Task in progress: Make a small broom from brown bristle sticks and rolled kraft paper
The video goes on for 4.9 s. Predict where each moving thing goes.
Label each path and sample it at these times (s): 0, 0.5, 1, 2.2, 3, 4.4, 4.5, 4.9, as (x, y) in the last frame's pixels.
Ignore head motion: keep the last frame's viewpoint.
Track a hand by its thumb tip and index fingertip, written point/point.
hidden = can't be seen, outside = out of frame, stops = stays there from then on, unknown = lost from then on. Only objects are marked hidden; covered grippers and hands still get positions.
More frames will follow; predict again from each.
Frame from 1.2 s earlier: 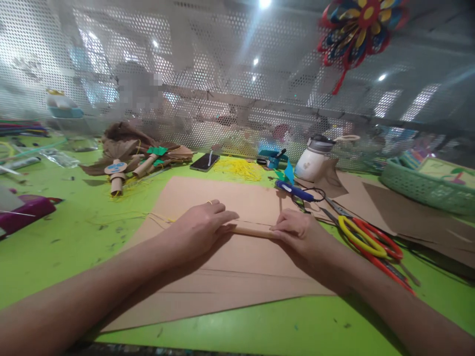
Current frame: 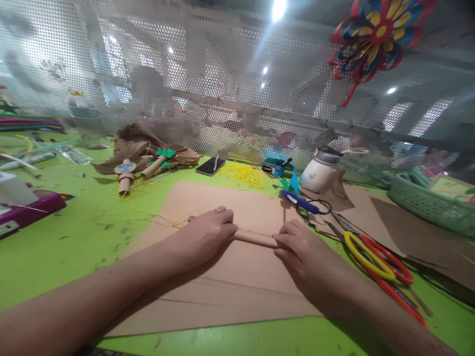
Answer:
kraft paper roll with brown bristle sticks and yellow string: (240, 235) (241, 237) (240, 236) (240, 215) (243, 201) (248, 219) (249, 218) (245, 216)
left hand: (237, 235)/(230, 243) (233, 232)/(232, 237) (229, 234)/(228, 244) (259, 225)/(264, 230) (261, 213)/(260, 220) (259, 221)/(255, 219) stops
right hand: (279, 247)/(282, 260) (279, 251)/(279, 263) (271, 250)/(269, 257) (268, 255)/(257, 242) (261, 246)/(251, 240) (250, 249)/(254, 271) (249, 247)/(254, 269) (257, 238)/(263, 263)

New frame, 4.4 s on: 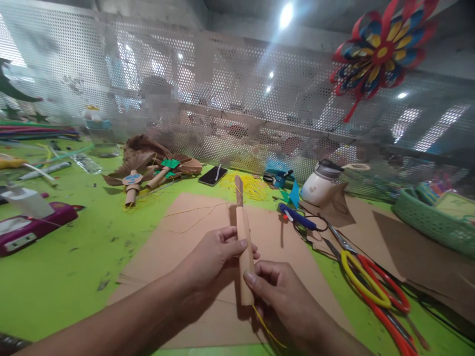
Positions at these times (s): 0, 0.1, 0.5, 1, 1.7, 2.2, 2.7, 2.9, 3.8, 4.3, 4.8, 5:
blue hot glue gun: (298, 218) (298, 218) (298, 218) (293, 215) (304, 199) (304, 227) (304, 228) (307, 227) (306, 234) stops
left hand: (254, 244)/(251, 241) (257, 247)/(252, 238) (255, 245)/(249, 238) (253, 248)/(254, 237) (251, 243)/(252, 233) (255, 250)/(261, 239) (259, 251)/(266, 237) (260, 253)/(268, 240) (259, 256)/(267, 241) (260, 257)/(268, 239) (259, 258)/(269, 241) (259, 257)/(268, 235)
right hand: (244, 272)/(248, 292) (243, 270)/(248, 291) (252, 261)/(257, 286) (305, 222)/(298, 209) (302, 207)/(301, 205) (303, 236)/(296, 251) (304, 237)/(297, 252) (305, 236)/(298, 250) (305, 246)/(306, 264) stops

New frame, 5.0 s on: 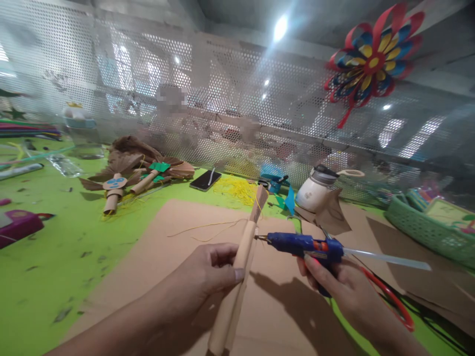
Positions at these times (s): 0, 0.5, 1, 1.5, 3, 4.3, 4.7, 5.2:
blue hot glue gun: (307, 246) (303, 247) (303, 247) (309, 240) (309, 248) (304, 263) (305, 261) (305, 266)
right hand: (306, 260)/(306, 281) (303, 260)/(303, 282) (305, 261)/(308, 283) (308, 253)/(302, 270) (309, 263)/(311, 285) (306, 274)/(315, 297) (307, 273)/(320, 301) (306, 278)/(321, 306)

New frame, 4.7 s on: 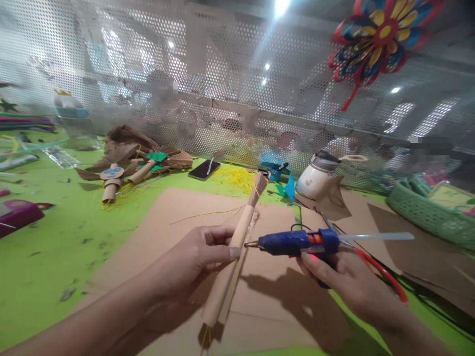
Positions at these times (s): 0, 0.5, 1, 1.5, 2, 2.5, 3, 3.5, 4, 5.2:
blue hot glue gun: (301, 243) (300, 248) (299, 249) (299, 255) (297, 253) (297, 259) (299, 263) (303, 275) (302, 284) (303, 270)
right hand: (302, 255)/(314, 281) (301, 259)/(315, 285) (301, 259)/(315, 284) (302, 269)/(304, 287) (298, 267)/(310, 288) (298, 275)/(307, 299) (298, 283)/(292, 296) (305, 298)/(297, 296) (302, 307)/(285, 290) (301, 293)/(310, 315)

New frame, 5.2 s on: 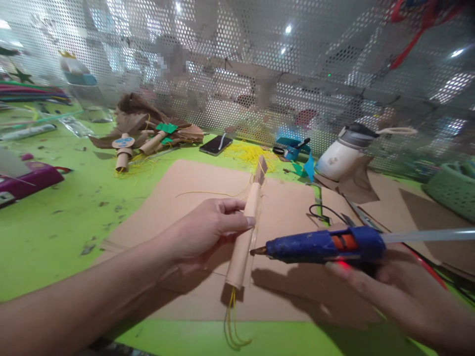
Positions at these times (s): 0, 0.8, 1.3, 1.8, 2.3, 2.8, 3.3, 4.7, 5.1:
blue hot glue gun: (327, 246) (327, 238) (326, 259) (325, 259) (323, 262) (322, 258) (324, 251) (329, 260) (331, 248)
left hand: (268, 225)/(270, 210) (265, 226)/(270, 212) (263, 223)/(269, 210) (258, 221)/(267, 209) (258, 221)/(265, 210) (256, 223)/(266, 208) (257, 224)/(266, 214) (257, 223)/(259, 220) (257, 222)/(266, 214)
right hand: (324, 269)/(332, 292) (321, 267)/(307, 265) (324, 296)/(300, 277) (331, 291)/(305, 262) (330, 291)/(306, 270) (333, 294)/(303, 261) (329, 283)/(309, 272) (329, 289)/(309, 280) (327, 277)/(305, 265)

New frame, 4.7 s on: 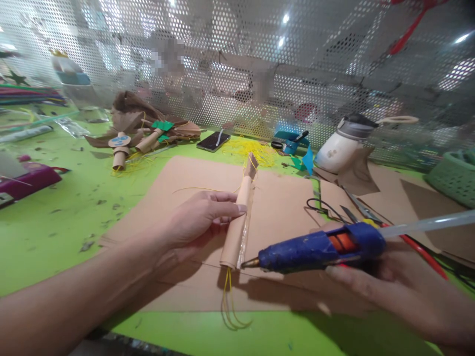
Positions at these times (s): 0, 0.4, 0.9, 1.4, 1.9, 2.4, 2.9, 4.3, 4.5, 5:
kraft paper roll with brown bristle sticks and yellow string: (241, 203) (242, 202) (243, 203) (244, 205) (249, 207) (251, 210) (252, 211) (237, 196) (235, 198) (226, 205)
blue hot glue gun: (324, 249) (328, 235) (323, 221) (326, 216) (343, 196) (345, 189) (353, 184) (299, 188) (302, 198) (302, 198)
left hand: (252, 215)/(254, 212) (252, 214)/(261, 206) (252, 214)/(262, 204) (258, 217)/(266, 203) (261, 221)/(270, 201) (267, 225)/(274, 208) (269, 224)/(276, 204) (251, 209)/(243, 195) (251, 214)/(243, 195) (247, 229)/(233, 210)
right hand: (324, 278)/(305, 269) (322, 266)/(300, 255) (318, 246)/(303, 248) (322, 239)/(309, 244) (328, 220)/(324, 233) (330, 211)/(331, 228) (333, 208)/(324, 220) (314, 200)/(308, 190) (289, 220)/(284, 221) (248, 246)/(247, 248)

